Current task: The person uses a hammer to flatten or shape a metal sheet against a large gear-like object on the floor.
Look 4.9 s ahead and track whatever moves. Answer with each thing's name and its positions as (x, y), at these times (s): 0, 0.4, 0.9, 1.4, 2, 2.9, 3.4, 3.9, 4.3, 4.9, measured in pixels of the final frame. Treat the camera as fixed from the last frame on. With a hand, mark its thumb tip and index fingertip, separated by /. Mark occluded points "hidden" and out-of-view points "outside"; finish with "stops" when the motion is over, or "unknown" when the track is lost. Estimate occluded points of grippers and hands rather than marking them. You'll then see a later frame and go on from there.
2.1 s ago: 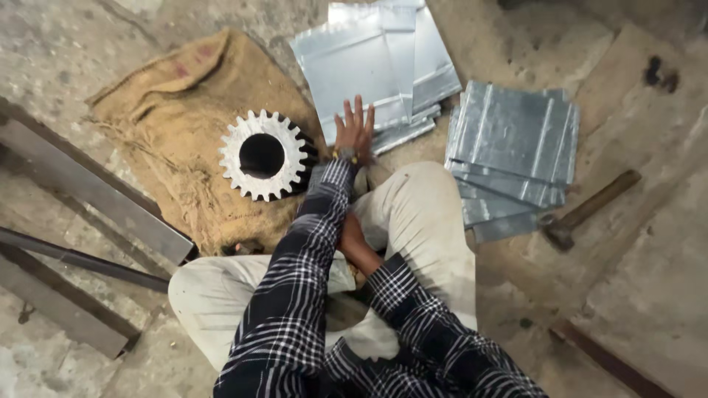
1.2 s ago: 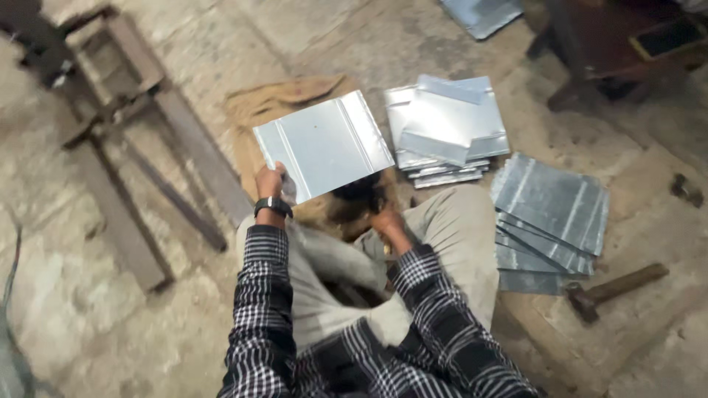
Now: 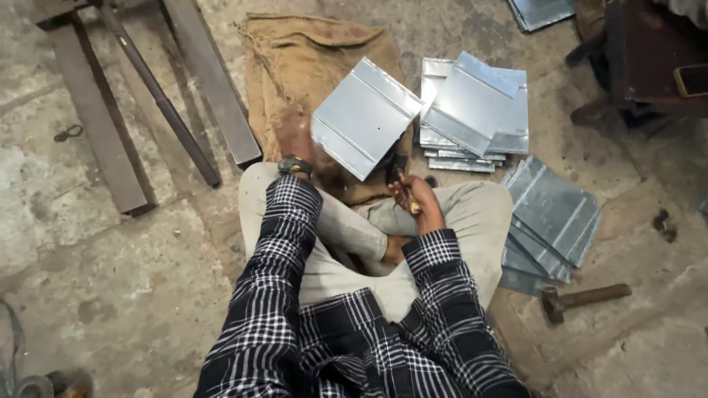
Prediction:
ribbed galvanized metal sheet with a small hole: (366, 117) (359, 118) (339, 109) (355, 139) (353, 143) (352, 141) (352, 140) (350, 143) (352, 141) (351, 136)
wooden-handled hammer: (403, 185) (400, 179) (403, 182) (433, 157) (414, 129) (431, 107) (430, 111) (423, 142) (435, 109) (427, 116)
left hand: (317, 136)/(315, 111) (353, 151)/(337, 144) (315, 121)/(276, 105) (328, 160)/(299, 147) (329, 165)/(296, 153) (328, 156)/(297, 153) (368, 163)/(364, 116) (373, 167)/(372, 122) (373, 163)/(373, 119) (374, 158)/(373, 114)
right hand: (397, 172)/(389, 176) (392, 166)/(387, 177) (391, 176)/(388, 182) (419, 162)/(421, 158) (416, 131)/(412, 132) (430, 135)/(425, 127) (431, 137)/(427, 130) (422, 138)/(420, 132) (433, 141)/(429, 132) (425, 142)/(421, 135)

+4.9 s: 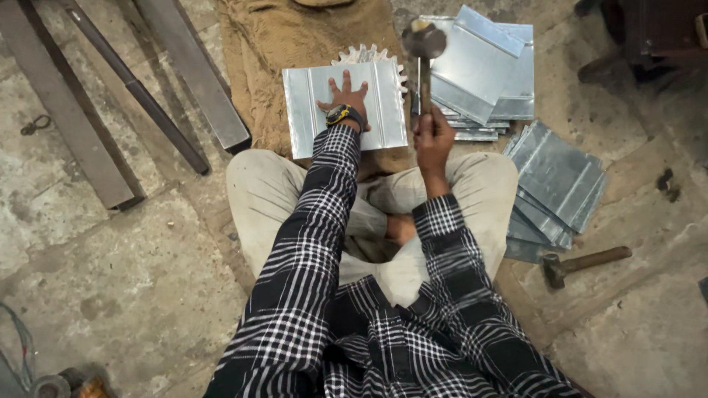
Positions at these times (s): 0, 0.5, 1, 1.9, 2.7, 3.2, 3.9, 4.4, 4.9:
ribbed galvanized metal sheet with a small hole: (344, 108) (344, 105) (343, 102) (340, 95) (339, 84) (338, 82) (338, 76) stops
wooden-handled hammer: (425, 84) (430, 81) (443, 76) (437, 87) (438, 76) (460, 76) (412, 99) (419, 95) (435, 92)
left hand: (370, 131)/(366, 83) (368, 124)/(364, 76) (368, 123)/(364, 73) (375, 122)/(362, 77) (375, 125)/(365, 76) (375, 120)/(364, 71) (375, 116)/(364, 67) (376, 116)/(364, 67) (372, 109)/(364, 60)
right hand: (424, 114)/(420, 105) (425, 113)/(424, 104) (437, 113)/(434, 103) (434, 112)/(430, 108) (430, 116)/(428, 105) (449, 113)/(441, 103) (420, 118)/(415, 111) (420, 120)/(418, 114) (429, 125)/(428, 116)

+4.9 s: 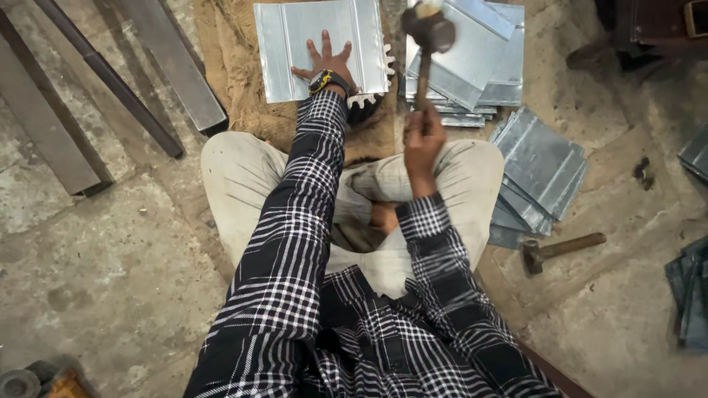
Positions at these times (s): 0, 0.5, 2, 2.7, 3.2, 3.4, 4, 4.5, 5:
wooden-handled hammer: (423, 75) (433, 74) (433, 83) (419, 90) (397, 97) (421, 79) (399, 96) (399, 94) (401, 90)
right hand: (416, 110)/(415, 100) (420, 112)/(417, 104) (426, 126)/(423, 118) (417, 116)/(415, 110) (405, 119)/(406, 109) (413, 115)/(417, 102) (405, 118)/(406, 109) (405, 116)/(405, 107) (401, 112)/(400, 103)

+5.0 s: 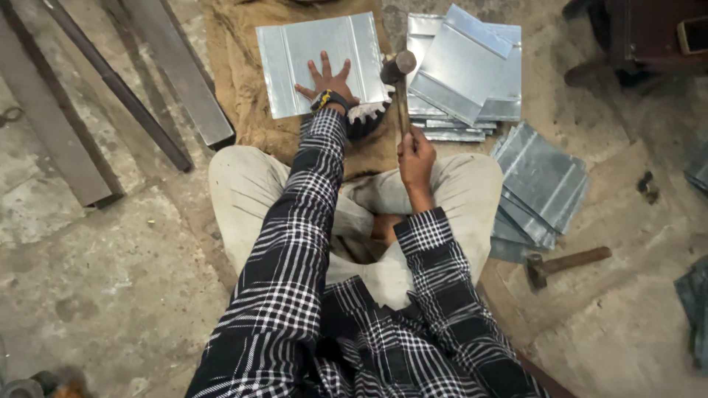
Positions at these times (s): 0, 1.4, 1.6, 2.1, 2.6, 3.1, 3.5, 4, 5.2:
ribbed galvanized metal sheet with a small hole: (322, 64) (323, 80) (324, 81) (326, 81) (325, 80) (321, 70) (323, 73) (323, 72) (327, 83)
wooden-handled hammer: (403, 106) (414, 101) (408, 97) (397, 100) (406, 100) (415, 93) (400, 96) (406, 99) (413, 100)
left hand: (361, 102)/(348, 57) (368, 118)/(362, 69) (371, 116)/(363, 68) (373, 112)/(366, 68) (363, 101)/(342, 55) (312, 82)/(252, 60) (314, 84)/(256, 65) (314, 80)/(256, 69) (319, 97)/(263, 80)
right hand: (403, 127)/(401, 119) (412, 130)/(421, 108) (408, 127)/(415, 104) (404, 122)/(408, 100) (408, 122)/(413, 102) (415, 126)/(423, 102) (403, 125)/(409, 103) (407, 134)/(413, 110) (413, 131)/(418, 109)

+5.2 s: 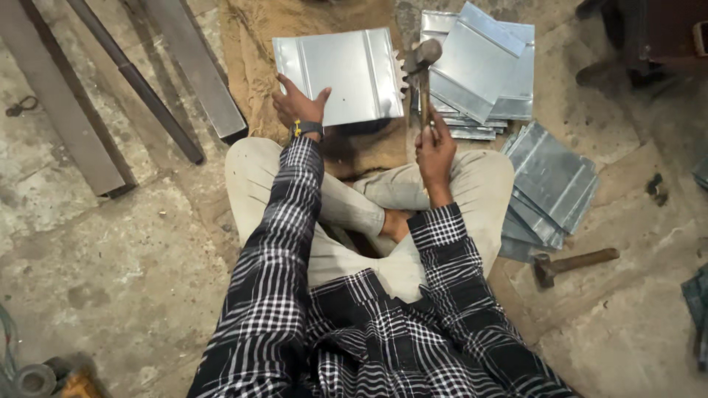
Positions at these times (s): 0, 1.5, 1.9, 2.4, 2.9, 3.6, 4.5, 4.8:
ribbed galvanized metal sheet with a small hole: (338, 78) (339, 102) (337, 104) (340, 107) (341, 108) (343, 108) stops
left hand: (329, 93)/(275, 75) (330, 118)/(277, 99) (327, 117)/(275, 100) (329, 123)/(276, 103) (329, 122)/(276, 100) (329, 124)/(279, 100) (334, 130)/(283, 108) (333, 130)/(283, 108)
right hand: (424, 128)/(430, 106) (418, 125)/(423, 103) (414, 129)/(419, 106) (421, 119)/(428, 96) (415, 120)/(420, 98) (425, 122)/(430, 100) (425, 116)/(433, 96) (417, 115)/(421, 97)

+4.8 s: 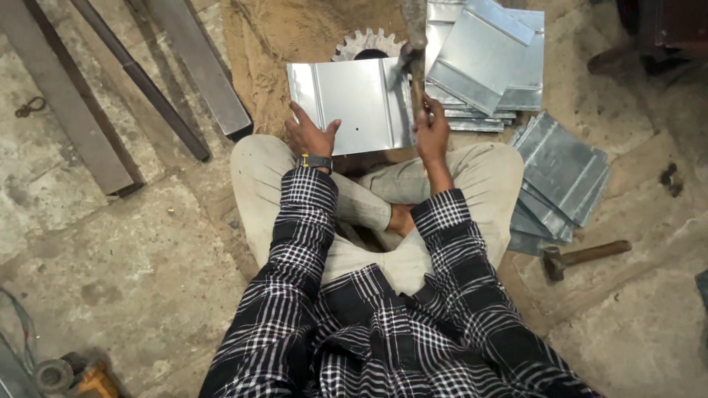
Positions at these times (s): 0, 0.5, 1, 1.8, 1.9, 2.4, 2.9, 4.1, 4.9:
ribbed galvanized metal sheet with a small hole: (352, 106) (352, 106) (366, 111) (370, 107) (370, 108) (372, 107) (374, 107) (374, 105) (373, 102)
wooden-handled hammer: (418, 88) (417, 92) (422, 102) (457, 72) (536, 60) (427, 84) (600, 13) (434, 86) (435, 82)
left hand: (338, 124)/(288, 103) (339, 124)/(287, 102) (348, 121)/(310, 108) (348, 119)/(317, 111) (347, 117)/(317, 111) (351, 117)/(320, 112) stops
right hand: (423, 108)/(428, 89) (417, 117)/(430, 100) (412, 128)/(440, 97) (448, 106)/(441, 119) (497, 90)/(489, 95) (437, 83)/(436, 91) (675, 24)/outside (434, 96)/(435, 106) (431, 91)/(434, 105)

